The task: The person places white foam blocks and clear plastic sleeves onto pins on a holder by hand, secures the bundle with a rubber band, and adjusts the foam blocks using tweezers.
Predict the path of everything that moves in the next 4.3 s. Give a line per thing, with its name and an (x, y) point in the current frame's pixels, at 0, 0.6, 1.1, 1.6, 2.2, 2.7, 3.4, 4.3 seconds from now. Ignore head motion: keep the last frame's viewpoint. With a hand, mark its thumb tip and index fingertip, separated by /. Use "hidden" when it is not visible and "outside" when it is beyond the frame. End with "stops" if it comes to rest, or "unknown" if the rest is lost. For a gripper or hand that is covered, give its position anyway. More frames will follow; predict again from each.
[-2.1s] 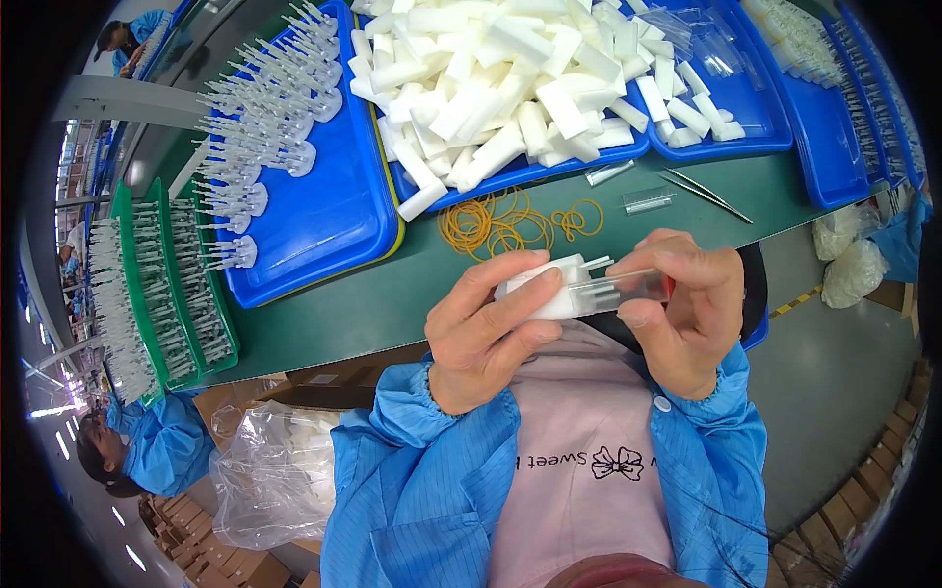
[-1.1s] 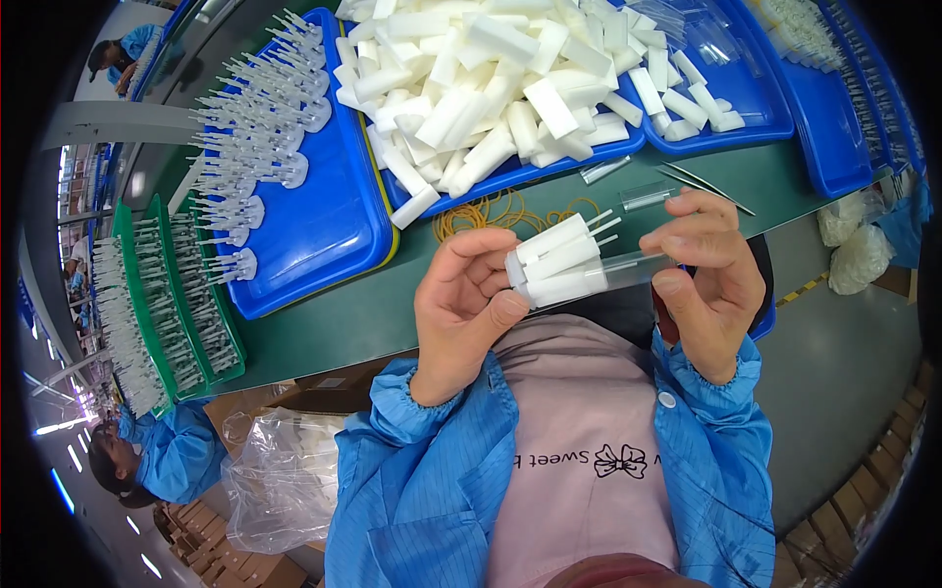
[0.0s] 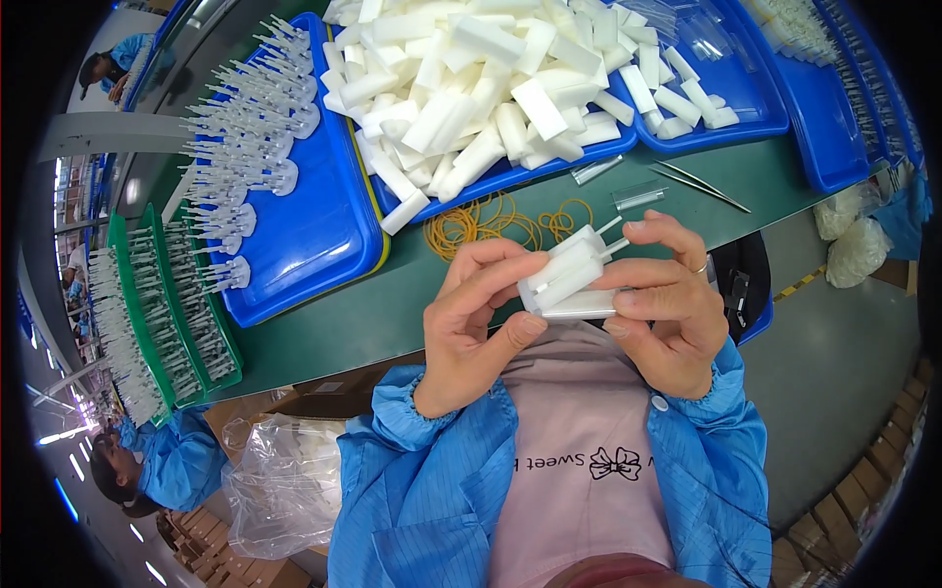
pin holder with white foam blocks: (567, 279) (520, 258) (567, 278) (575, 288) (576, 307) (577, 325) (571, 273) (582, 301)
clear plastic sleeve: (580, 304) (533, 273) (588, 296) (594, 306) (584, 332) (588, 348) hidden hidden
clear plastic sleeve: (639, 196) (639, 203) (655, 235) (647, 246) (647, 285) (626, 309) (629, 267) (593, 319)
left hand: (547, 328)/(540, 257) (484, 291)/(467, 218) (549, 327)/(516, 253) (550, 338)/(543, 266) (530, 337)/(550, 273) (533, 357)/(563, 301) (556, 317)/(527, 245) (555, 346)/(541, 280)
right hand: (601, 324)/(617, 304) (640, 220)/(642, 195) (647, 248)/(658, 184) (642, 268)/(659, 183) (661, 299)/(667, 257) (649, 314)/(649, 276) (660, 270)/(666, 239) (618, 335)/(633, 312)

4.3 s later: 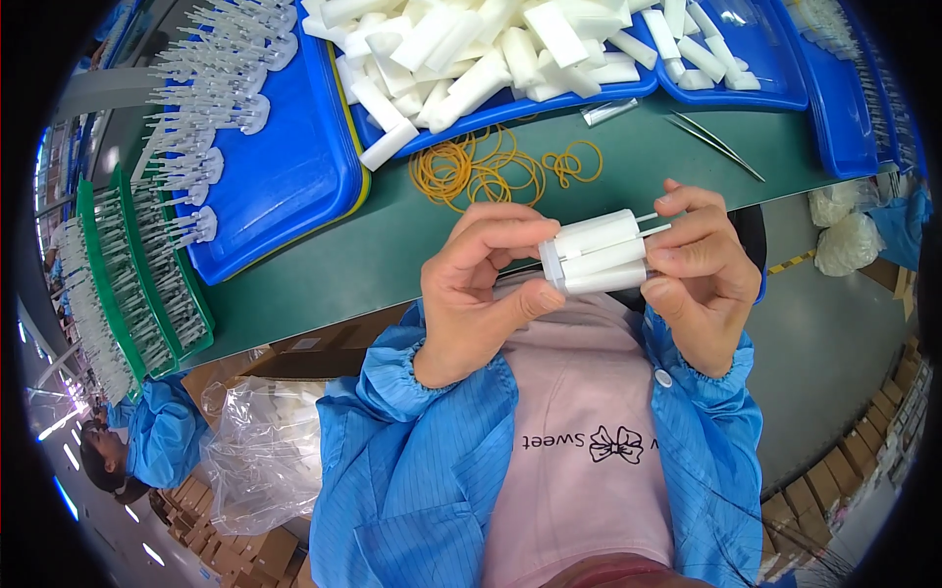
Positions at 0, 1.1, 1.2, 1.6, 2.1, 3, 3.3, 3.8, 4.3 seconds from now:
pin holder with white foam blocks: (595, 254) (528, 212) (530, 215) (564, 227) (572, 234) (592, 253) (579, 204) (585, 209) (608, 253)
clear plastic sleeve: (606, 275) (538, 228) (541, 231) (587, 244) (595, 251) hidden hidden hidden hidden
clear plastic sleeve: (609, 110) (620, 150) (648, 148) (684, 186) (675, 199) (687, 237) (656, 205) (672, 218) (626, 276)
left hand: (562, 304)/(548, 227) (483, 248)/(477, 179) (488, 252)/(484, 183) (533, 276)/(521, 204) (540, 284)/(530, 215) (553, 300)/(591, 239) (557, 252)/(539, 181) (563, 254)/(525, 165) (580, 307)/(557, 227)
right hand: (632, 295)/(652, 271) (642, 172)/(625, 146) (655, 165)/(649, 137) (716, 199)/(708, 135) (692, 215)/(684, 154) (686, 257)/(706, 184) (682, 215)/(689, 176) (693, 221)/(700, 192) (647, 286)/(667, 263)

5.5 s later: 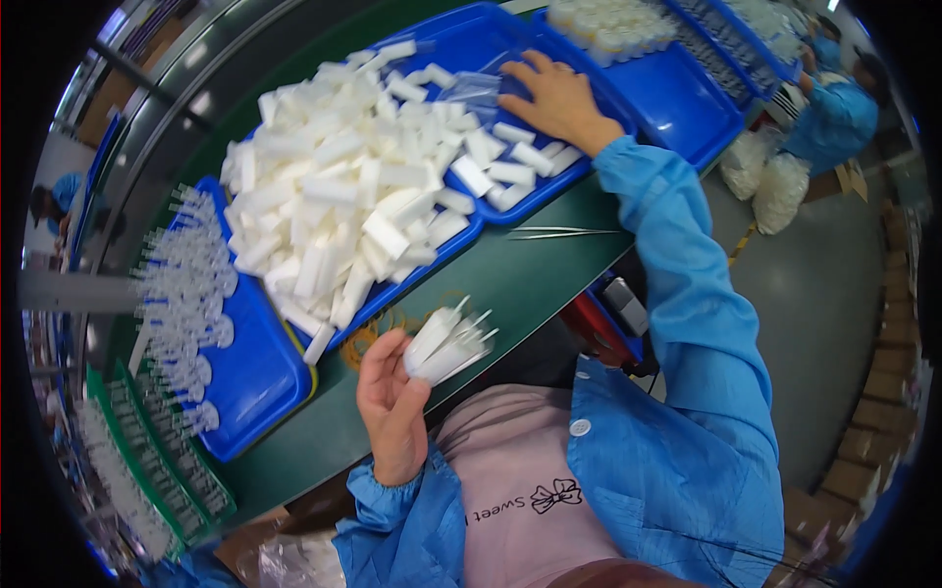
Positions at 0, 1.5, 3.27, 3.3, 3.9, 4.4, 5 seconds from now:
pin holder with white foam blocks: (443, 344) (401, 355) (450, 366) (451, 366) (463, 379) (468, 399) (467, 406)
bunch of clear plastic sleeves: (508, 88) (526, 115) (492, 275) stops
clear plastic sleeve: hidden hidden (493, 312) (495, 315) (499, 360) (488, 391) hidden
left hand: (425, 384)/(397, 330) (385, 394)/(359, 350) (449, 408)/(407, 364) (450, 408)/(409, 363) (470, 407)/(444, 358) (478, 421)/(459, 375) (479, 414)/(476, 377)
right hand: (507, 101)/(508, 68) (528, 127)/(503, 113) (508, 324)/(497, 260) (508, 330)/(497, 267) (523, 368)/(518, 355) (526, 395)/(514, 393) (528, 414)/(511, 404)

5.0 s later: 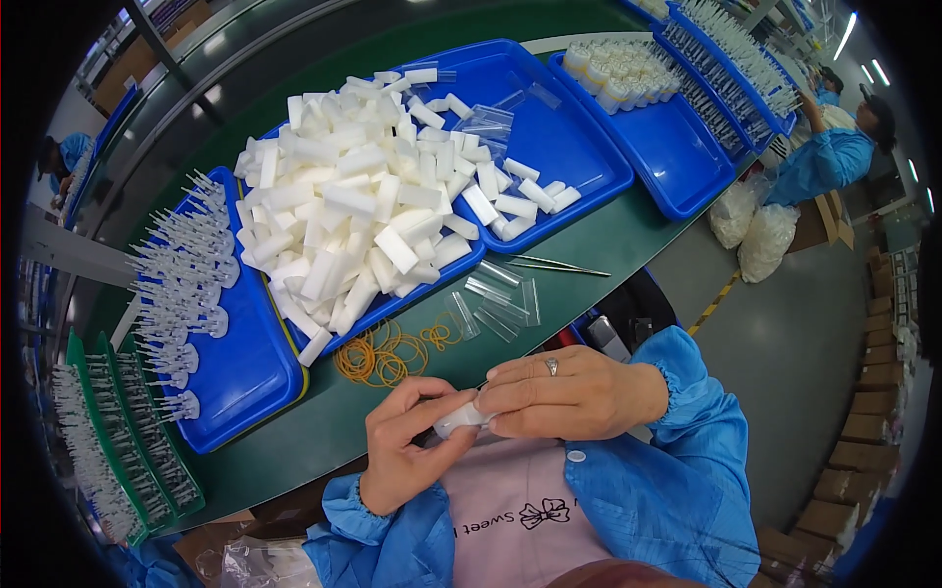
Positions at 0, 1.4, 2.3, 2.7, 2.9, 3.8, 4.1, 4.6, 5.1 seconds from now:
pin holder with white foam blocks: (461, 417) (468, 407) (444, 377) (461, 377) (466, 380) (483, 381) (483, 383) (493, 384) (491, 389)
clear plastic sleeve: (530, 301) (530, 301) (534, 299) (557, 312) (533, 334) (531, 346) (522, 354) (498, 330) (495, 367)
left hand: (468, 428)/(471, 391) (455, 443)/(426, 402) (436, 418)/(404, 369) (464, 422)/(423, 374) (469, 426)/(427, 375) (480, 429)/(463, 382) (486, 425)/(466, 367) (472, 377)/(510, 347) (470, 380)/(519, 364)
right hand: (519, 427)/(505, 417) (513, 417)/(517, 396) (532, 298)/(542, 284) (566, 295)/(566, 268) (539, 326)/(543, 297) (540, 352)/(544, 312) (526, 361)/(535, 325) (510, 452)/(501, 297) (500, 432)/(481, 337)

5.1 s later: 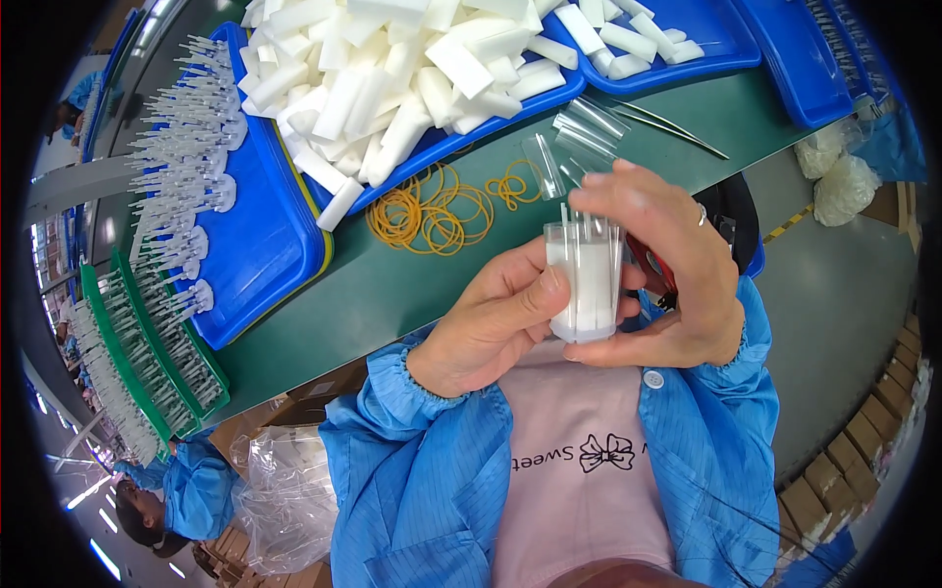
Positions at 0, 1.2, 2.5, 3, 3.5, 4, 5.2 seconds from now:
pin holder with white foam blocks: (584, 282) (379, 279) (526, 245) (462, 282) (460, 313) (583, 315) (486, 252)
yellow rubber band: (511, 187) (506, 189) (468, 278) (547, 350) (568, 328) hidden (486, 264)
metal tweezers: (671, 128) (671, 128) (671, 128) (671, 128) (671, 128) (671, 128) (758, 151)
left hand: (560, 267)/(618, 249) (421, 264)/(381, 221) (569, 281)/(560, 177) (459, 319)/(495, 242) (452, 376)/(504, 280) (616, 337)/(566, 193) (418, 224)/(514, 178)
right hand: (582, 342)/(592, 204) (530, 174)/(536, 172) (513, 378)/(458, 354) (595, 404)/(620, 363) (673, 357)/(669, 305) (562, 322)/(555, 289) (742, 150)/(739, 128)

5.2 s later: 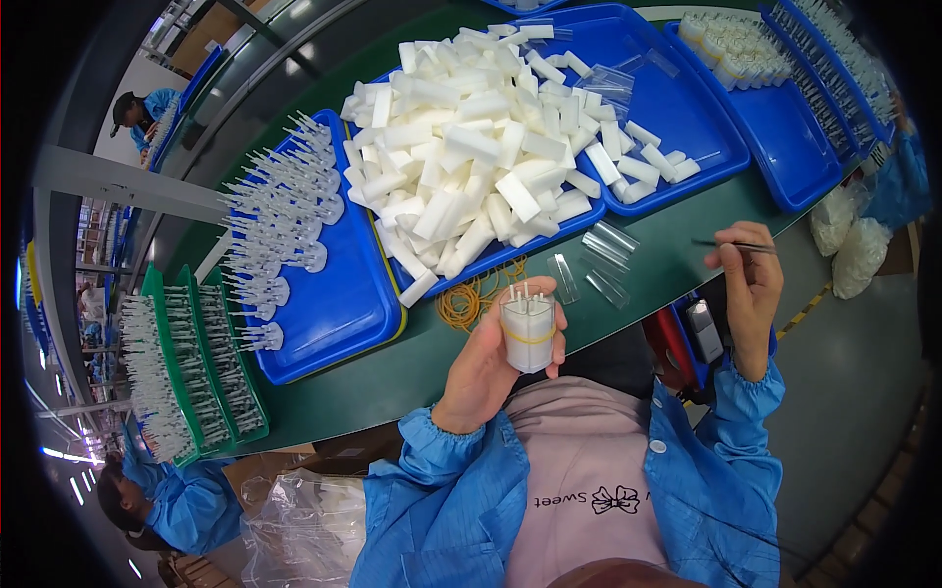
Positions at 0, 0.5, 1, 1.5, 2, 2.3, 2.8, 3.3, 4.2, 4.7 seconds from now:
pin holder with white foam blocks: (528, 332) (540, 324) (558, 332) (558, 336) (564, 342) (566, 341) (553, 346) (563, 351) (562, 354) (566, 363)
yellow rubber band: (528, 338) (540, 326) (557, 335) (557, 334) (562, 343) (564, 343) (552, 348) (563, 353) (561, 356) (563, 366)
metal tweezers: (736, 245) (724, 258) (646, 268) (658, 289) (654, 261) (651, 262) (656, 257) (638, 266) (642, 272) (644, 278)
left hand: (486, 307)/(550, 282) (495, 301)/(554, 279) (558, 335)/(566, 288) (564, 343)/(554, 292) (545, 327)/(568, 298) (549, 329)/(572, 297) (520, 314)/(578, 304) (528, 311)/(591, 310) (532, 311)/(596, 317) (539, 323)/(591, 321)
right hand: (726, 247)/(723, 229) (721, 256)/(703, 239) (642, 271)/(616, 273) (615, 301)/(608, 298) (656, 260)/(630, 272) (633, 277)/(618, 281) (660, 257)/(633, 263) (636, 275)/(613, 285) (641, 272)/(623, 286) (626, 295)/(615, 301)

